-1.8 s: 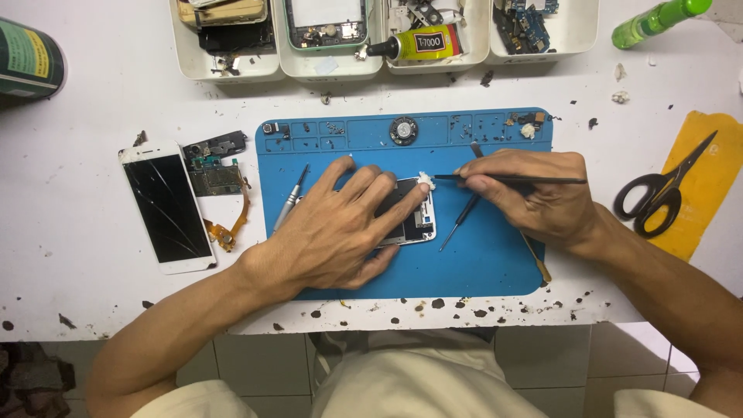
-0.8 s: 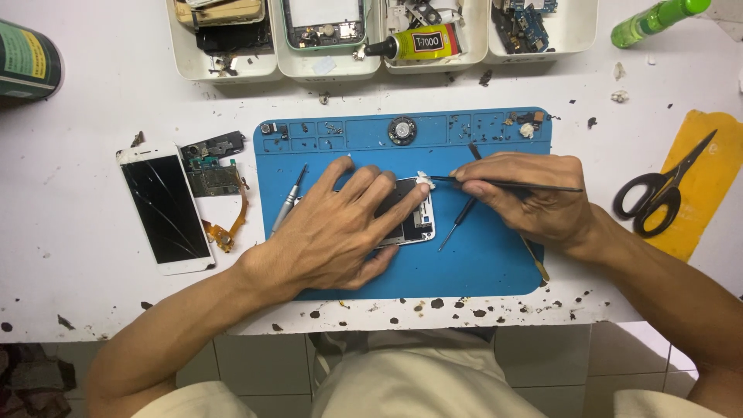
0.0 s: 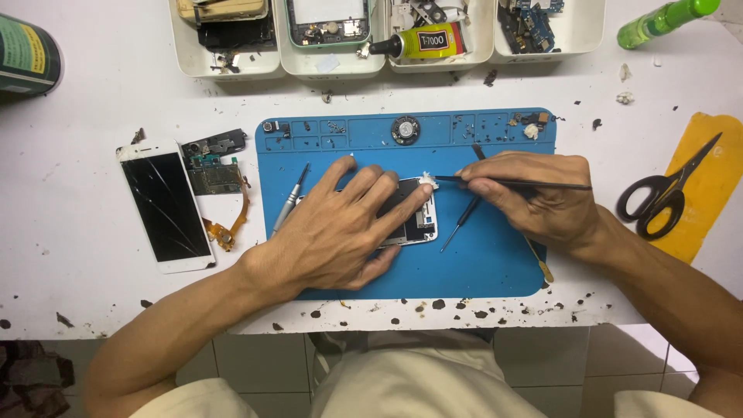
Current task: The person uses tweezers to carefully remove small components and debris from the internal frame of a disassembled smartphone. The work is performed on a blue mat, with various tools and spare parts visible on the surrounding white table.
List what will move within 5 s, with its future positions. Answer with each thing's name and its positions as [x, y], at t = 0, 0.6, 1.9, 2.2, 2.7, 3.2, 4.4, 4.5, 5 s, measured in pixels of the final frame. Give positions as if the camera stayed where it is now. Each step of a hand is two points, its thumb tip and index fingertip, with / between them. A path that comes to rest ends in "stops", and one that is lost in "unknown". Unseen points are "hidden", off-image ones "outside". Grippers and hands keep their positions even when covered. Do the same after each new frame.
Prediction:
black tweezers: [513, 182] [527, 179] [542, 171] [554, 162] [515, 128] [520, 138] [503, 146] stops
white phone frame with dark metal plate: [367, 214] [369, 214] [357, 222] [353, 225] [365, 217] stops
small white cotton wad: [428, 182] [426, 211] stops
left hand: [399, 251]/[428, 187] [400, 246]/[418, 200] [366, 203]/[390, 189] [389, 253]/[402, 191] [396, 249]/[408, 196] [401, 240]/[409, 184] [399, 244]/[404, 191] stops
right hand: [473, 188]/[467, 175] [486, 186]/[479, 180] [486, 183]/[488, 162] [487, 179]/[480, 163] [444, 162]/[460, 145] [445, 163]/[464, 149] [435, 173]/[452, 154] stops

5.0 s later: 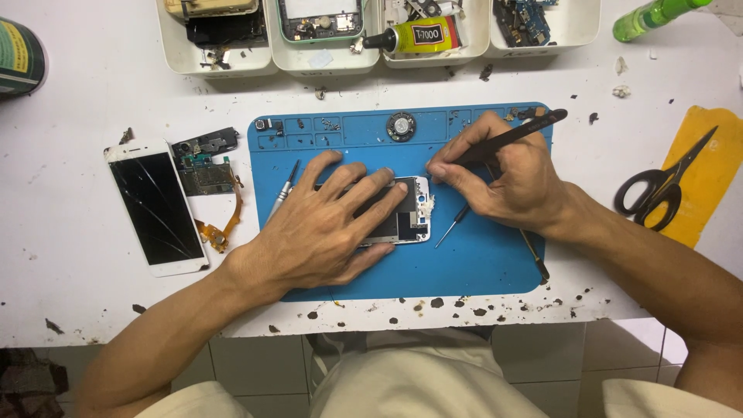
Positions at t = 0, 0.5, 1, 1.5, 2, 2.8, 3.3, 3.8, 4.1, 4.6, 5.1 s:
black tweezers: [499, 143] [499, 145] [504, 143] [540, 143] [514, 215] [496, 233] [493, 233] [490, 232] [494, 230] [505, 217] [517, 218]
silver precision screwdriver: [281, 197] [281, 197] [281, 197] [281, 197] [281, 197] [281, 197] [281, 197] [276, 216] [270, 225] [273, 220] [277, 217]
left hand: [397, 245]/[401, 187] [396, 245]/[402, 187] [396, 245]/[402, 188] [398, 242]/[401, 199] [409, 244]/[404, 187] [410, 240]/[397, 173] [408, 239]/[396, 174] [408, 239]/[396, 172] [408, 240]/[396, 173] [408, 243]/[398, 177] [411, 244]/[402, 185]
right hand: [432, 173]/[447, 153] [433, 173]/[450, 156] [436, 174]/[453, 156] [467, 169]/[476, 148] [463, 216]/[450, 186] [445, 211]/[443, 200] [442, 210]/[441, 201] [441, 211]/[439, 199] [444, 212]/[440, 199] [451, 208]/[454, 182] [462, 210]/[461, 193]

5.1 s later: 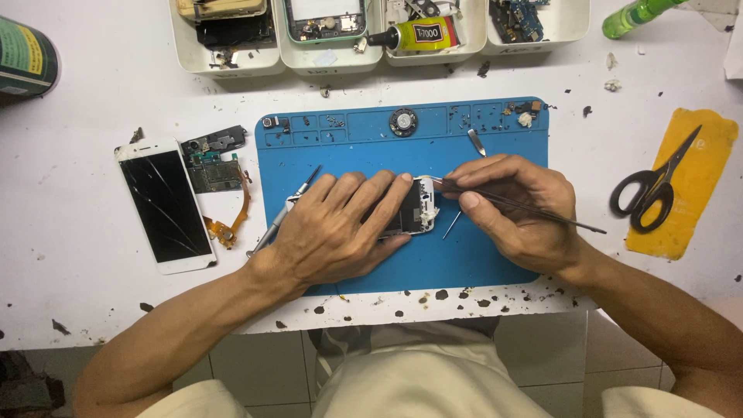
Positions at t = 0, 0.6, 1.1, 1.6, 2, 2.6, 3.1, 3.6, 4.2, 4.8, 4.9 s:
black tweezers: [518, 206] [512, 209] [512, 209] [534, 177] [518, 208] [514, 193] [504, 172] [505, 167] stops
small white cotton wad: [430, 215] [430, 215] [430, 215] [430, 215] [430, 215] [423, 191] [420, 167] stops
left hand: [415, 234]/[406, 177] [414, 235]/[404, 175] [416, 235]/[403, 173] [407, 238]/[397, 169] [391, 250]/[399, 170] [388, 240]/[391, 183] [388, 238]/[390, 188] [389, 236]/[390, 186] [389, 236]/[390, 187] [311, 191]/[298, 149] [335, 251]/[324, 157]
right hand: [464, 200]/[463, 183] [455, 200]/[457, 186] [457, 198]/[461, 182] [476, 180]/[477, 158] [461, 225]/[452, 205] [460, 203]/[457, 183] [449, 177]/[453, 165] [449, 176]/[454, 161] stops

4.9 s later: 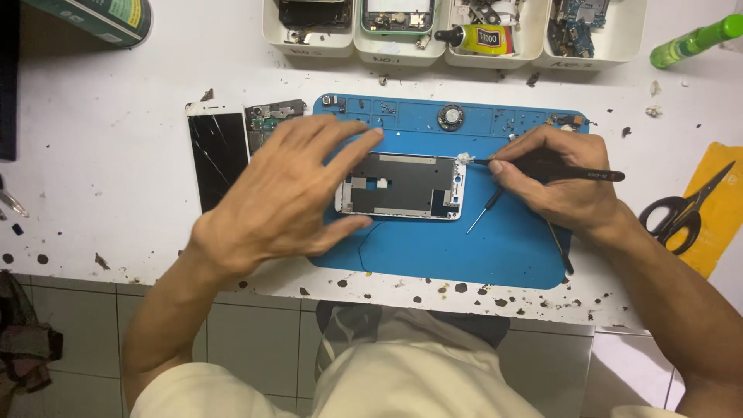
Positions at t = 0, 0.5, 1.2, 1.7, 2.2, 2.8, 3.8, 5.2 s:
black tweezers: [549, 170] [620, 136] [577, 164] [569, 169] [568, 162] [563, 163] stops
white phone frame with dark metal plate: [399, 186] [442, 177] [413, 192] [417, 189] stops
small white cotton wad: [464, 159] [522, 120] [483, 153] [477, 155] [480, 156] [478, 155] stops
left hand: [372, 225]/[380, 133] [406, 230]/[389, 161] [389, 226]/[385, 186] [374, 217]/[385, 165] [399, 227]/[405, 174] stops
right hand: [493, 169]/[500, 157] [564, 124]/[570, 122] [519, 159]/[526, 154] [509, 165]/[518, 154] [508, 160]/[520, 151] [504, 163]/[513, 152] stops

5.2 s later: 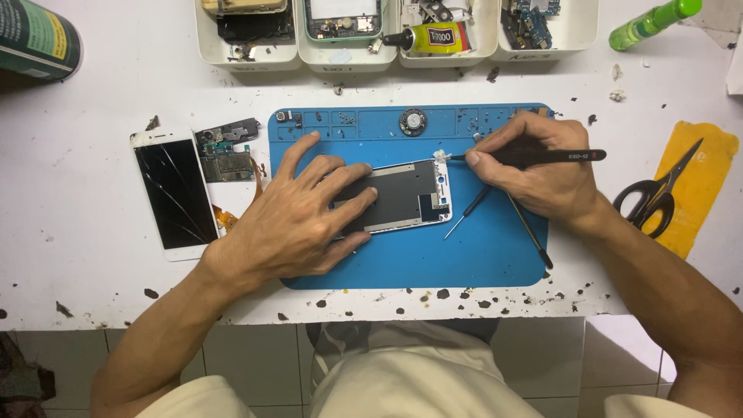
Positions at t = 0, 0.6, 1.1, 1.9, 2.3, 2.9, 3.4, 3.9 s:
black tweezers: [528, 157] [526, 155] [529, 155] [532, 157] [533, 158] [527, 183] [521, 178] [521, 153]
small white cotton wad: [441, 156] [439, 155] [442, 157] [445, 160] [444, 166] [441, 190] stops
right hand: [470, 160]/[479, 150] [470, 160]/[477, 149] [471, 159]/[479, 148] [474, 160]/[482, 151] [476, 164]/[483, 153] [464, 194]/[475, 188] [461, 197]/[472, 170] [465, 183]/[473, 162]

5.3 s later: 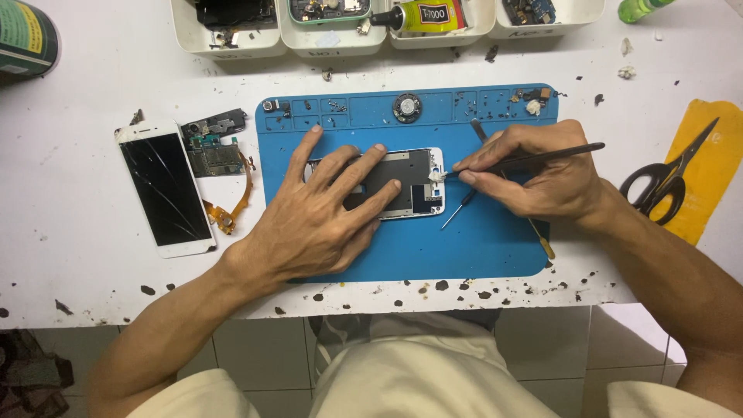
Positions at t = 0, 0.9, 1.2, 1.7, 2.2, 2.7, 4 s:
black tweezers: [526, 159] [526, 154] [523, 148] [523, 147] [522, 145] [519, 148] [529, 143]
left hand: [380, 222]/[395, 184] [381, 223]/[394, 185] [379, 221]/[395, 185] [380, 223]/[395, 185] [381, 221]/[395, 185] [379, 222]/[396, 185] [413, 205]/[416, 178]
right hand: [463, 182]/[474, 170] [462, 175]/[473, 162] [463, 172]/[471, 156] [460, 171]/[468, 157] [461, 170]/[469, 154] [458, 175]/[466, 161] [467, 172]/[481, 151]

